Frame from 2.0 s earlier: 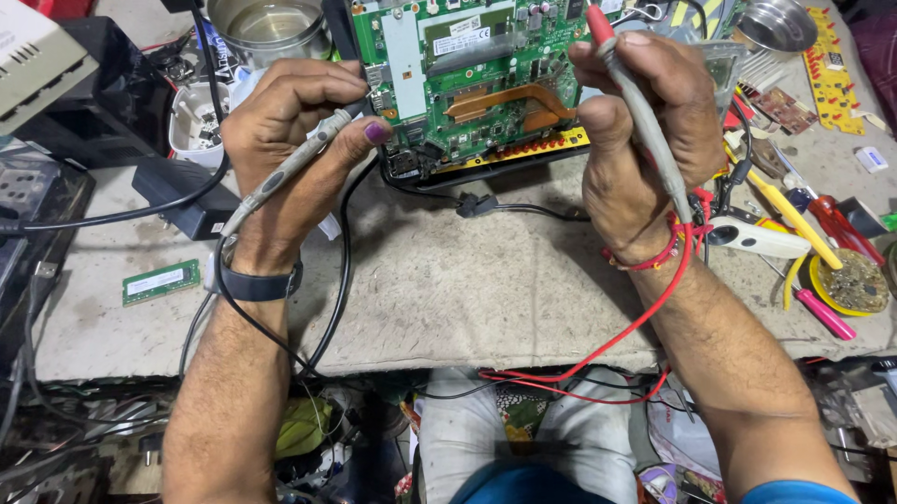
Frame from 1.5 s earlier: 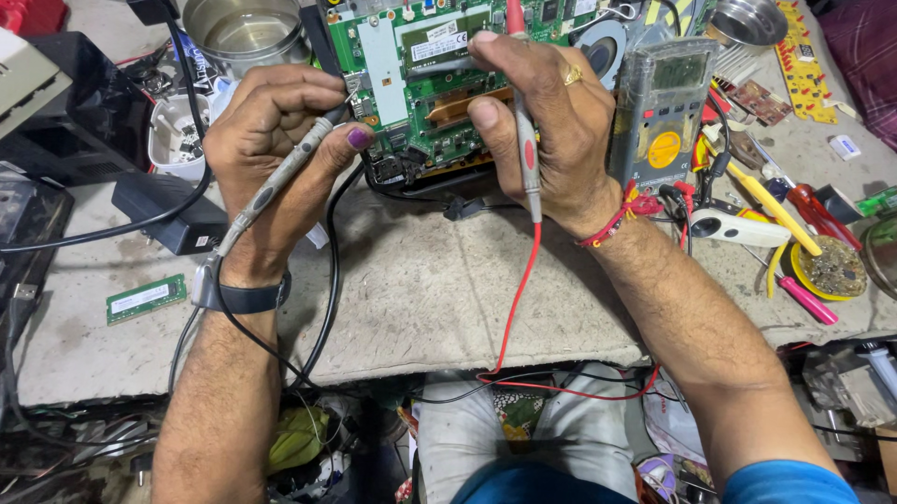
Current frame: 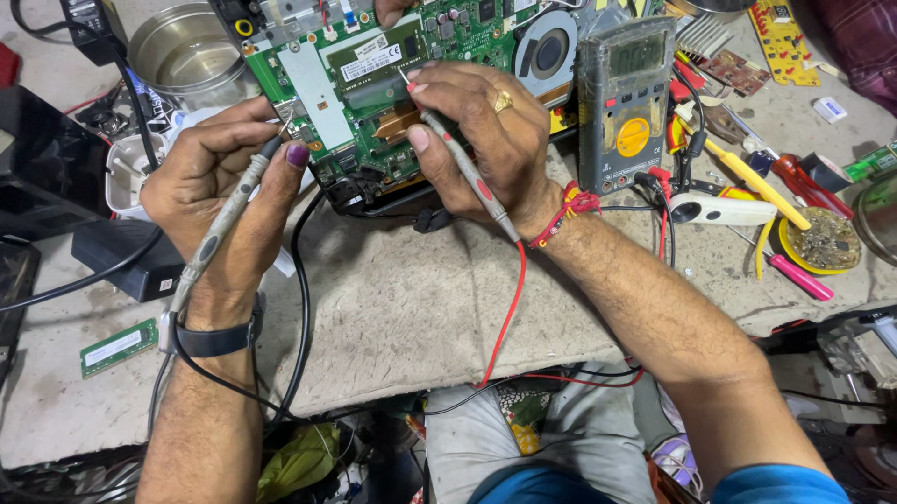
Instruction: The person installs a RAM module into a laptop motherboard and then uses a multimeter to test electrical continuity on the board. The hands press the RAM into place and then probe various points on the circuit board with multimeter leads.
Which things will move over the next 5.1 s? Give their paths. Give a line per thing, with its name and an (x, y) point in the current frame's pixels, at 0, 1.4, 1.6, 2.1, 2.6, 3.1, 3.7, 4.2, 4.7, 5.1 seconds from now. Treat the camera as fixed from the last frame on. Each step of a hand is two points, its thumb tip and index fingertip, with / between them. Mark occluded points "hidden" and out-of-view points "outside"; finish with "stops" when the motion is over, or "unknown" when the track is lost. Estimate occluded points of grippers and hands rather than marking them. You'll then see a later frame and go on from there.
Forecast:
left hand: (288, 148)/(266, 134) (288, 152)/(263, 129) (289, 148)/(262, 128) (292, 151)/(266, 134) (289, 162)/(265, 141) (295, 152)/(274, 139) (303, 160)/(285, 141) (301, 151)/(276, 141) (300, 152)/(277, 137) (311, 154)/(286, 136)

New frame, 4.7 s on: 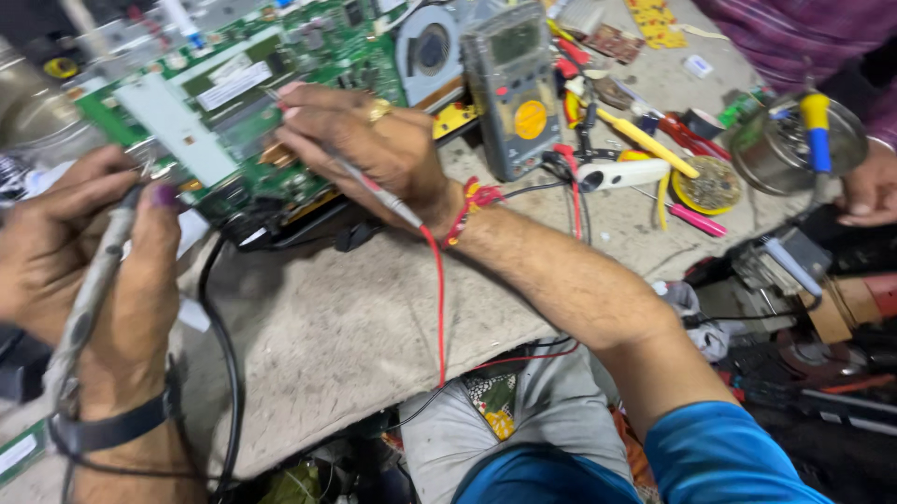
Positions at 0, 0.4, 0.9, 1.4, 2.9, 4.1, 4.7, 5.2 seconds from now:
grey multimeter probe with black lead: (92, 290) (104, 273) (77, 296) (79, 294) (108, 283) (82, 291) stops
left hand: (161, 194)/(129, 182) (177, 194)/(145, 177) (133, 195)/(102, 187) (137, 190)/(105, 182) (176, 193)/(141, 181) (140, 182)/(112, 174) (143, 187)/(115, 179) (144, 189)/(113, 179)
right hand: (288, 139)/(296, 118) (284, 144)/(294, 114) (275, 137)/(281, 120) (276, 132)/(285, 112) (291, 129)/(301, 110) (274, 127)/(285, 111) stops

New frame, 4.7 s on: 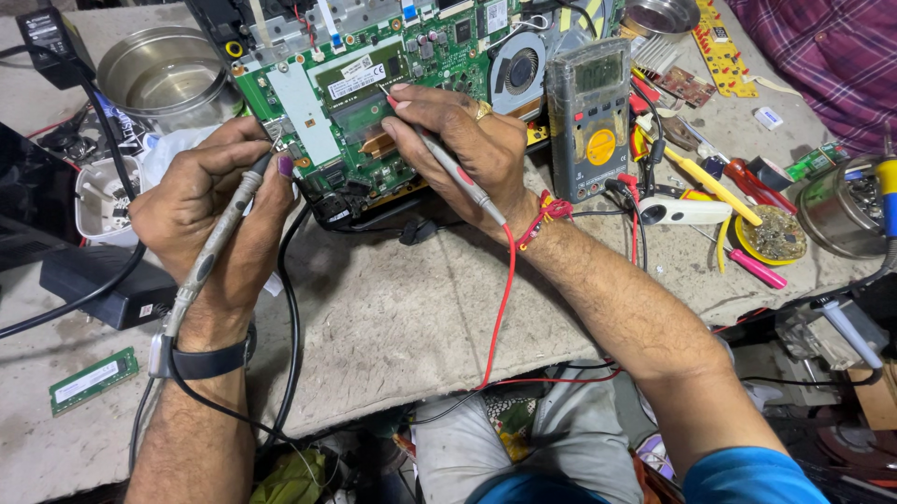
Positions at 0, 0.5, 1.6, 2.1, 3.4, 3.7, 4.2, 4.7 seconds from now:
left hand: (280, 157)/(258, 148) (280, 159)/(257, 147) (288, 168)/(258, 156) (278, 163)/(253, 156) (286, 176)/(261, 160) (284, 165)/(256, 159) stops

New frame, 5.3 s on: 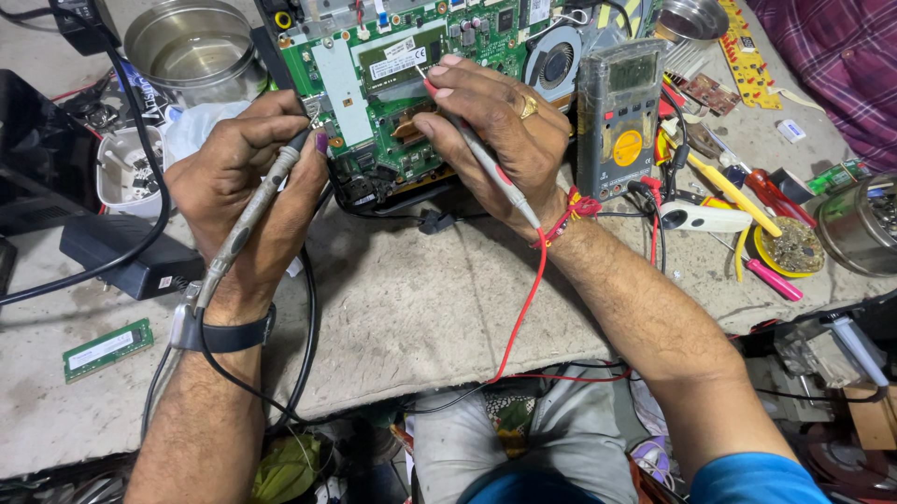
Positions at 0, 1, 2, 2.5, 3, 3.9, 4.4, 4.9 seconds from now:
grey multimeter probe with red lead: (486, 161) (479, 167) (477, 159) (476, 161) (474, 161) (477, 159) (509, 161) (505, 144)
right hand: (417, 121)/(442, 95) (431, 119)/(444, 105) (427, 116)/(438, 101) (425, 117)/(436, 100) (432, 114)/(446, 97) (430, 112)/(442, 96) (459, 108)/(471, 90) (460, 92)/(471, 79)

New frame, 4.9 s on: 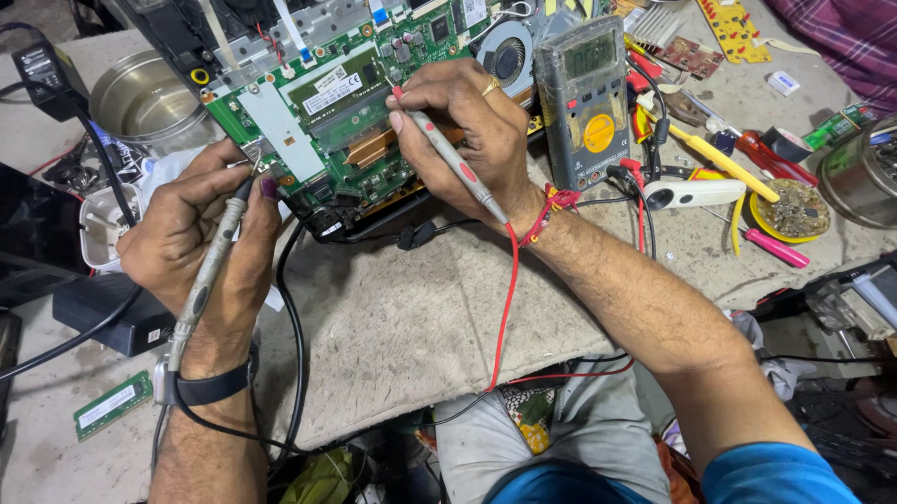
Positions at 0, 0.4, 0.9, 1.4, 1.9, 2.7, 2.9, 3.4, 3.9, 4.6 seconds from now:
grey multimeter probe with black lead: (207, 270) (207, 269) (209, 269) (208, 268) (213, 272) (205, 275) (206, 276) (207, 274) (208, 284) (318, 352)
grey multimeter probe with red lead: (453, 160) (452, 157) (454, 157) (453, 156) (458, 159) (451, 161) (453, 164) (453, 163) (469, 166) (428, 337)
left hand: (264, 176)/(236, 172) (262, 176)/(235, 173) (266, 176)/(237, 173) (263, 175)/(236, 173) (270, 179)/(245, 179) (265, 183)/(237, 181) (265, 182)/(237, 181) (265, 183)/(237, 181) (267, 185)/(236, 181) (359, 269)/(349, 268)
right hand: (398, 116)/(405, 102) (396, 114)/(403, 98) (395, 113)/(405, 98) (393, 115)/(403, 100) (399, 116)/(411, 101) (393, 119)/(402, 104) (393, 119)/(403, 106) (393, 119)/(403, 106) (409, 110)/(423, 99) (350, 343)/(333, 301)

